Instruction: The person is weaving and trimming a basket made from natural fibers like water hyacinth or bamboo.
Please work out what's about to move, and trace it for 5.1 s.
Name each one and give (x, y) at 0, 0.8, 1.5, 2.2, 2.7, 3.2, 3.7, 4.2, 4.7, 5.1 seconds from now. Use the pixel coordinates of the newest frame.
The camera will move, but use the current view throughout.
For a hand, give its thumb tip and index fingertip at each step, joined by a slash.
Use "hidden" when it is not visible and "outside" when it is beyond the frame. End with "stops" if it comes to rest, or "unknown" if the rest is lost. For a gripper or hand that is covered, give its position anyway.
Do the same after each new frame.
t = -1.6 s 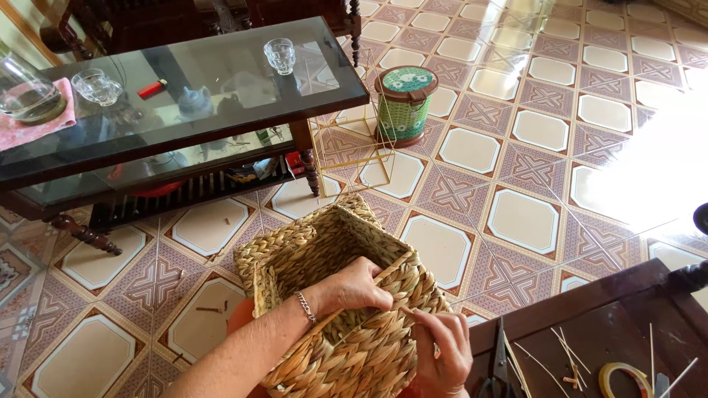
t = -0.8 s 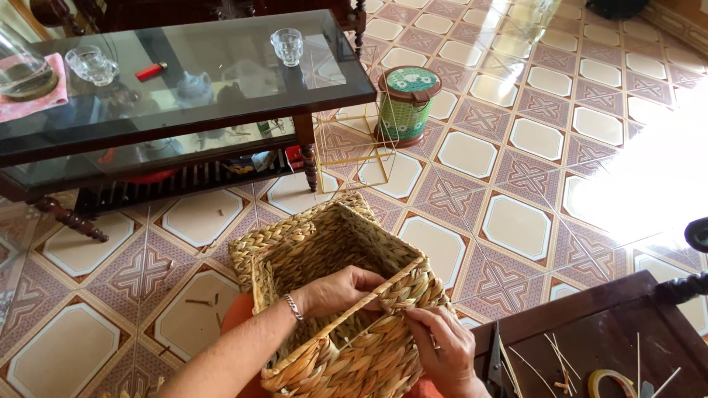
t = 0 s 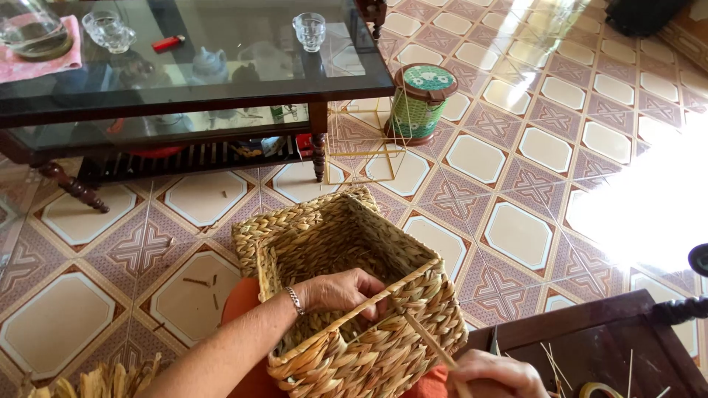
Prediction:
dried water hyacinth strand: (431, 343) (409, 323) (401, 325) (407, 318) (410, 312) (412, 315) (400, 318) (402, 340) (404, 360) (409, 331)
left hand: (375, 315)/(387, 310) (386, 319)/(381, 291) (380, 304)/(388, 296) (385, 313)/(392, 306) (384, 317)/(397, 301) (386, 316)/(391, 310) (381, 325)/(388, 317) (384, 331)/(390, 319) (386, 328)/(384, 324) (399, 315)/(393, 315)
right hand: (472, 385)/(459, 373) (433, 339)/(431, 358) (400, 334)/(405, 324) (410, 348)/(397, 325) (397, 336)/(403, 320) (397, 331)/(400, 321) (396, 364)/(403, 365) unknown

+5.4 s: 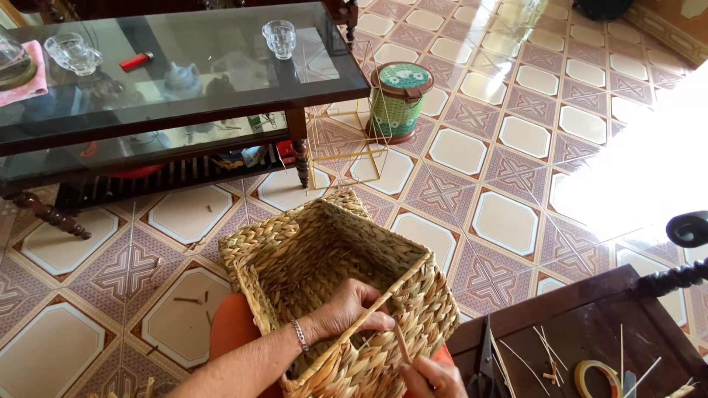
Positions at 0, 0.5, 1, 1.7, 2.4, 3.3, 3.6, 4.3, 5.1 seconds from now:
dried water hyacinth strand: (402, 344) (383, 352) (368, 280) (352, 275) (367, 286) (399, 363) (384, 348) (339, 291) (364, 284)
left hand: (390, 322)/(383, 322) (385, 313)/(386, 311) (356, 275)/(359, 280) (328, 255)/(330, 246) (382, 312)/(382, 305) (358, 320)/(362, 302) (390, 395)/(387, 379) (335, 290)/(331, 307) (340, 282)/(352, 290)
right hand: (406, 368)/(413, 373) (429, 328)/(403, 332) (400, 343)/(390, 322) (405, 352)/(390, 328) (403, 350)/(394, 330) (421, 381)/(426, 377) outside/(419, 373) (399, 346)/(390, 324) (378, 363)/(386, 322)

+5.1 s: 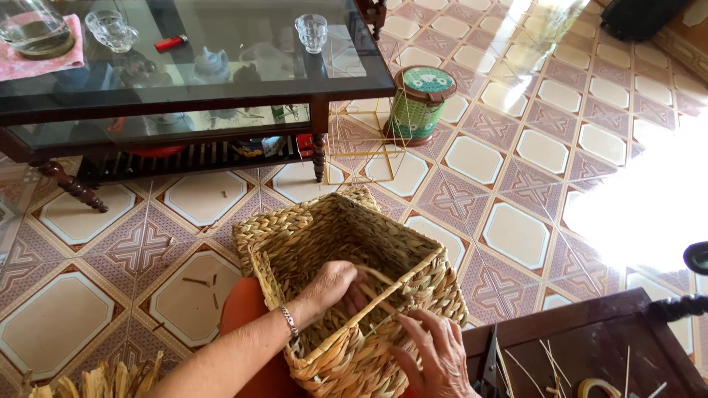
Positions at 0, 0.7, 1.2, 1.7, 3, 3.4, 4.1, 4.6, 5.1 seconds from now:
dried water hyacinth strand: (377, 276) (360, 265) (374, 287) (376, 287) (392, 339) (371, 357) (397, 331) (352, 276) (371, 291)
left hand: (354, 272)/(365, 281) (342, 275)/(359, 251) (385, 299)/(384, 293) (391, 315)/(387, 308) (389, 391)/(385, 381) (375, 361)/(375, 354) (377, 305)/(385, 291) (354, 270)/(340, 229) (365, 287)/(368, 288)
right hand: (390, 351)/(400, 312) (395, 345)/(401, 320) (395, 349)/(401, 323) (396, 345)/(408, 325) unknown

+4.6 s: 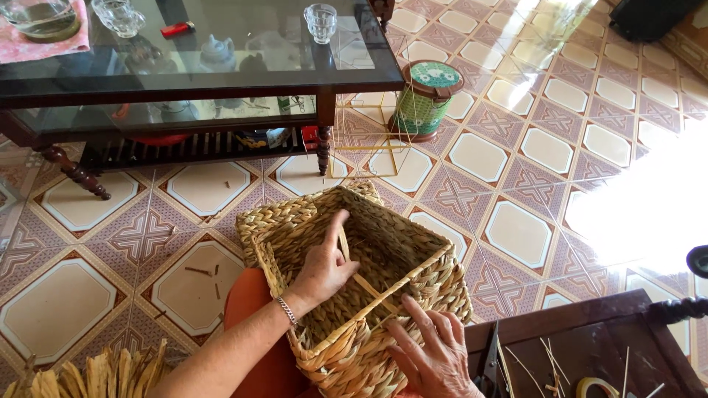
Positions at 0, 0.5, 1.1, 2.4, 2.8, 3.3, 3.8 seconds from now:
dried water hyacinth strand: (354, 271) (374, 286) (375, 297) (387, 342) (388, 350) (362, 278) (390, 295)
left hand: (356, 265)/(343, 224) (367, 282)/(370, 284) (384, 316)/(385, 303) (387, 388)/(386, 380) (381, 390)/(394, 370) (354, 280)/(359, 273) (368, 293)/(378, 280)

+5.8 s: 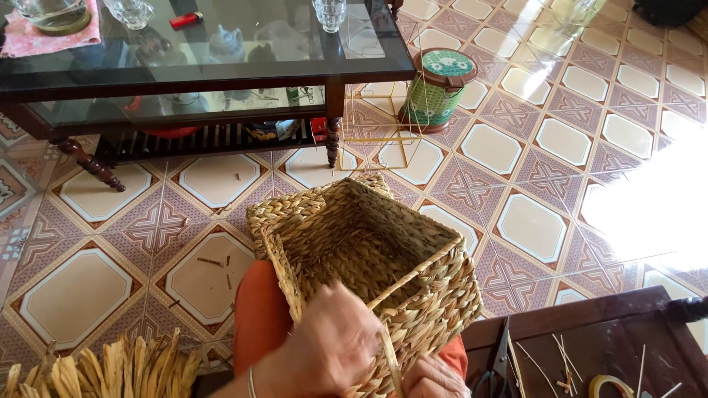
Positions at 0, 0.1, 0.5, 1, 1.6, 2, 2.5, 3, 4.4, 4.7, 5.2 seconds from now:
dried water hyacinth strand: hidden (394, 377) (382, 339) (378, 310) (399, 308) (359, 280) (372, 295) (370, 301) (381, 341) (389, 336) (386, 309)
left hand: (373, 330)/(375, 317) (384, 364)/(388, 340) (378, 388)/(384, 369) (379, 313)/(379, 308) (377, 310)/(388, 293) (360, 284)/(362, 256) (362, 289)/(368, 282) (374, 316)/(383, 305) (380, 397)/(377, 381) (390, 340)/(386, 328) (371, 294)/(381, 276)

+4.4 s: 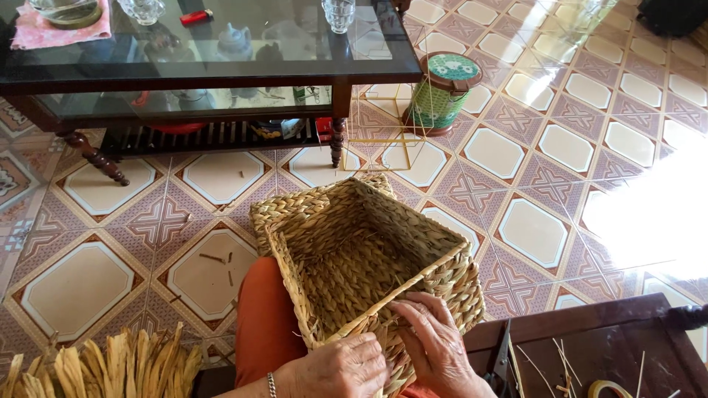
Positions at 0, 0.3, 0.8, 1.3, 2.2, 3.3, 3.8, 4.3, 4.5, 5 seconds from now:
dried water hyacinth strand: (383, 335) (391, 330) (388, 304) (370, 297) (375, 303) (385, 346) (391, 330) (399, 316) (395, 315) (391, 316)
left hand: (381, 390)/(378, 374) (392, 333)/(388, 322) (374, 288)/(383, 272) (357, 295)/(375, 274) (374, 312)/(385, 301) (381, 302)/(386, 303) (380, 324)/(389, 313) (384, 308)/(392, 311) stops
right hand: (400, 331)/(396, 308) (397, 340)/(394, 319) (377, 351)/(385, 312) (388, 354)/(392, 329) (388, 354)/(392, 333) (388, 383)/(396, 377) (420, 346)/(418, 346) (402, 324)/(408, 314) (397, 328)/(403, 314) (398, 337)/(401, 318)

